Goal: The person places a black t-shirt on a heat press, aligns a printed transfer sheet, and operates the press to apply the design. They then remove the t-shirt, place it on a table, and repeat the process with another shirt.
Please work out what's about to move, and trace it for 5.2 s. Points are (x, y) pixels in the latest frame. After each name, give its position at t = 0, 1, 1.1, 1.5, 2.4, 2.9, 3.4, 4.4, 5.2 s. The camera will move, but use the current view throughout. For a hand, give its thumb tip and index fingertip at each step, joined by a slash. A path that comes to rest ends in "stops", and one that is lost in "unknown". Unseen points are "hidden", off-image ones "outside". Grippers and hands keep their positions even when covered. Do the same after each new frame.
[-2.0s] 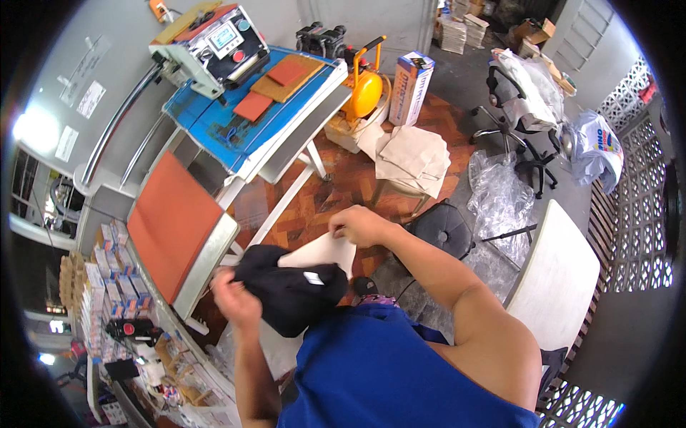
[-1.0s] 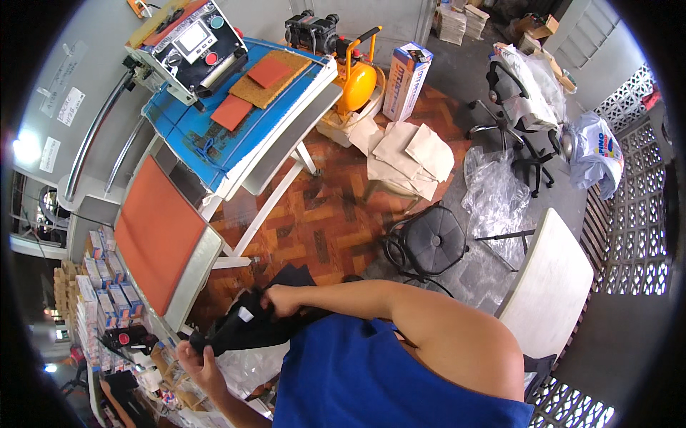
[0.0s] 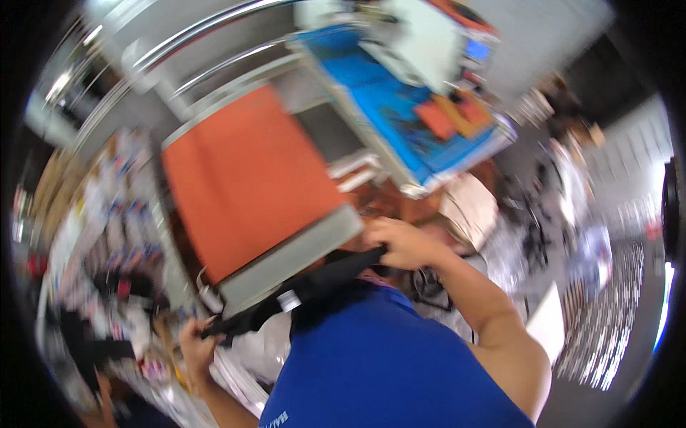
black t-shirt: (305, 294) (262, 214) (264, 216) (266, 215) (270, 218) (270, 218) (267, 227) (270, 225) (285, 230)
small red silicone pad: (435, 119) (435, 119) (435, 119) (435, 119) (437, 118) (254, 228) (233, 155) hidden hidden
left hand: (220, 337)/(208, 332) (180, 241)/(184, 246) (192, 249)/(203, 256) (191, 262)/(195, 265) (203, 281)/(202, 278) (245, 230)/(244, 221) (221, 159)/(224, 150) (230, 176)/(225, 173) (248, 193)/(240, 176)
right hand: (379, 258)/(377, 248) (319, 163)/(327, 156) (328, 172)/(337, 173) (352, 164)/(357, 173) (442, 129)/(452, 127) (261, 212)/(262, 208) (251, 169)/(250, 164) (255, 163)/(251, 156) (262, 187)/(252, 170)

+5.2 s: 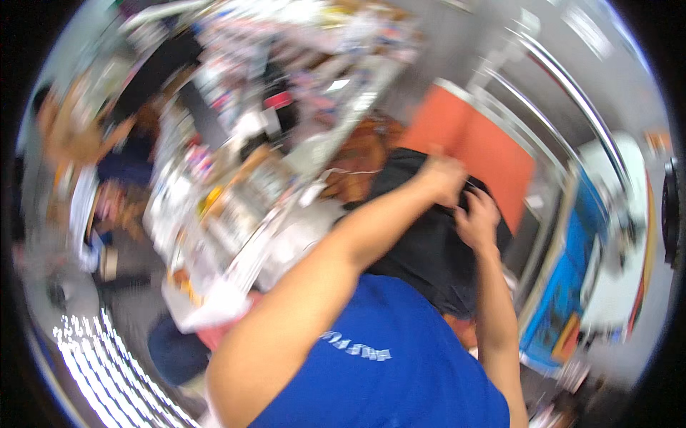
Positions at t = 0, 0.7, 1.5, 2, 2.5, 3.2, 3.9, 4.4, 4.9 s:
black t-shirt: (429, 246) (423, 218) (411, 225) (437, 223) stops
small label transfer strip: hidden hidden hidden (406, 272) (468, 209) (479, 181) stops
left hand: (447, 197)/(456, 179) (222, 263)/(206, 260) (247, 283)/(237, 281) (376, 274)/(386, 263) (431, 205)/(442, 197) (444, 197)/(451, 184) stops
right hand: (459, 209)/(468, 190) (466, 200)/(478, 176) (458, 224)/(462, 207) (402, 258)/(397, 255) (461, 210)/(467, 207) (455, 209)/(468, 198) (455, 210)/(467, 197) unknown

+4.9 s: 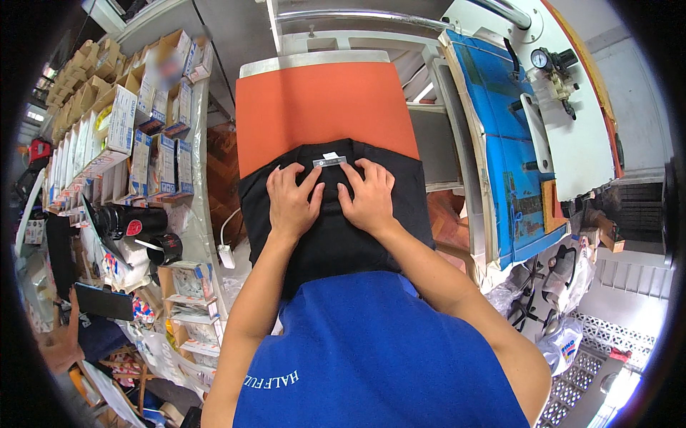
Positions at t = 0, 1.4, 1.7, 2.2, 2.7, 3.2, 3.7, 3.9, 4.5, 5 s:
small label transfer strip: (329, 162) (296, 176) (296, 176) (296, 176) (296, 176) hidden hidden hidden hidden hidden
heat press head with blue platen: (536, 135) (536, 135) (476, 90) (474, 120) (424, 211) (261, 266) (244, 277) (248, 275) (265, 265) (280, 252)
left hand: (320, 186)/(318, 169) (322, 336)/(319, 338) outside (390, 353)/(366, 360) (185, 340)/(185, 338) (180, 314)/(178, 320) (182, 311)/(175, 319) (185, 312)/(174, 316) (176, 309)/(170, 311) (176, 313)/(171, 320)
right hand: (342, 188)/(346, 164) (532, 132)/(532, 132) (509, 133)/(515, 133) (497, 148)/(511, 144) (488, 197)/(556, 185) (397, 237)/(496, 212) (365, 244)/(461, 220) (370, 238)/(454, 221) (370, 235)/(450, 217) (371, 231)/(444, 216)

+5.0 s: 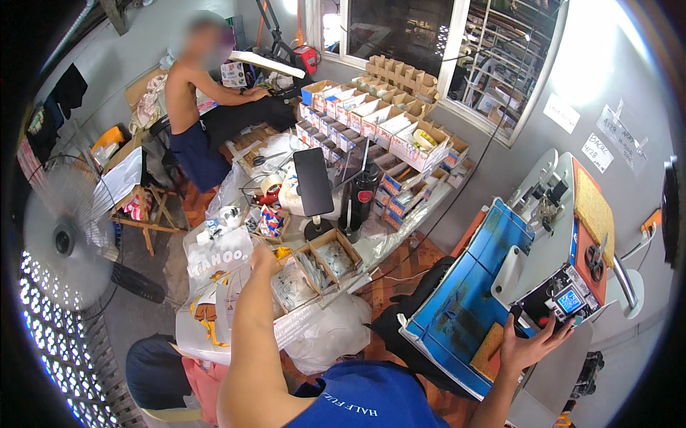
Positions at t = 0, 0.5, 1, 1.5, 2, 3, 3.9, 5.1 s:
heat press head with blue platen: (512, 278) (538, 276) (551, 291) (549, 293) (549, 304) (536, 316) (531, 302) (531, 302)
cracker snack: hidden hidden hidden hidden (254, 225) hidden (436, 384) (392, 386)
left hand: (283, 257)/(269, 253) (270, 252)/(266, 248) (267, 249)/(265, 248) (254, 240)/(251, 239) (254, 226)/(251, 224) unknown
right hand: (518, 315)/(557, 312) (512, 320)/(553, 316) (508, 317)/(551, 313) (509, 315)/(550, 313) (506, 315)/(550, 311) (496, 338)/(516, 320) (498, 321)/(512, 312) (600, 238)/(599, 230)

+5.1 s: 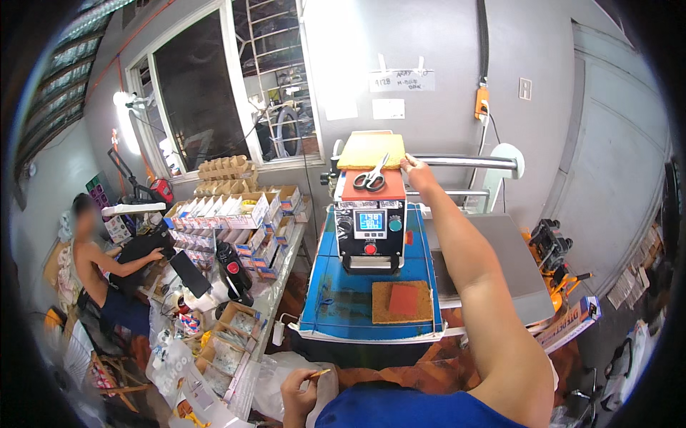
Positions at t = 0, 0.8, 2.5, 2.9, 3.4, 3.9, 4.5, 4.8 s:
black t-shirt: (359, 352) (359, 352) (359, 352) (359, 352) (359, 352) (359, 352) (370, 311) (366, 315)
small red silicone pad: hidden hidden hidden hidden hidden (416, 254) (517, 272) (516, 271)
heat press head with blue platen: (370, 246) (372, 245) (496, 235) (499, 234) (503, 239) (505, 232) stops
left hand: (318, 376)/(314, 374) (319, 372)/(318, 366) outside (306, 344)/(306, 355) (355, 265)/(353, 263) (412, 241)/(415, 237) (324, 264)/(325, 269) (300, 283)/(302, 275)
right hand: (400, 159)/(403, 155) (353, 280)/(363, 269) (516, 259)/(524, 254) (529, 261)/(539, 254) (535, 262)/(546, 260) (527, 261)/(542, 256) (530, 262)/(545, 256) (440, 261)/(443, 260)

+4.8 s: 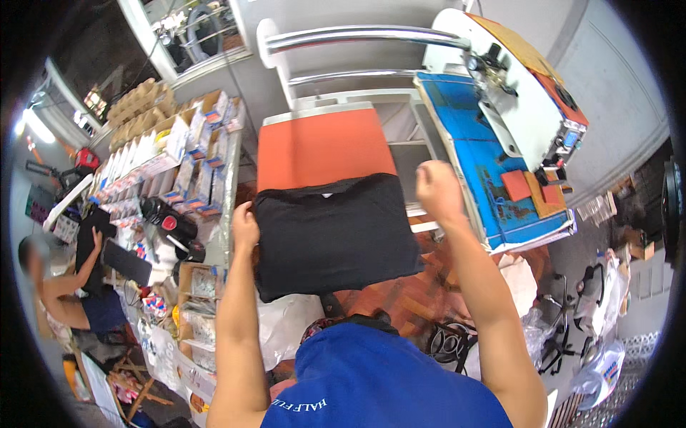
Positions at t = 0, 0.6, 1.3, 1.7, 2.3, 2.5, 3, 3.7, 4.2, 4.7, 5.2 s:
black t-shirt: (334, 235) (331, 240) (329, 267) (326, 273) (332, 215) (330, 209) (333, 199) stops
left hand: (247, 214)/(247, 203) (244, 220)/(242, 212) (187, 255)/(192, 250) (192, 252)/(189, 256) (242, 152)/(239, 155) (245, 140)/(245, 143) (288, 129)/(286, 118) (274, 262)/(263, 247) (252, 265)/(257, 266) (254, 264)/(258, 262) (249, 260)/(253, 263)
right hand: (426, 169)/(429, 166) (418, 190)/(420, 183) (470, 227)/(471, 227) (473, 226)/(485, 233) (408, 124)/(411, 127) (398, 110)/(397, 114) (342, 122)/(353, 104) (404, 233)/(418, 216) (425, 233)/(424, 236) (433, 228)/(426, 233) (435, 231)/(429, 234)

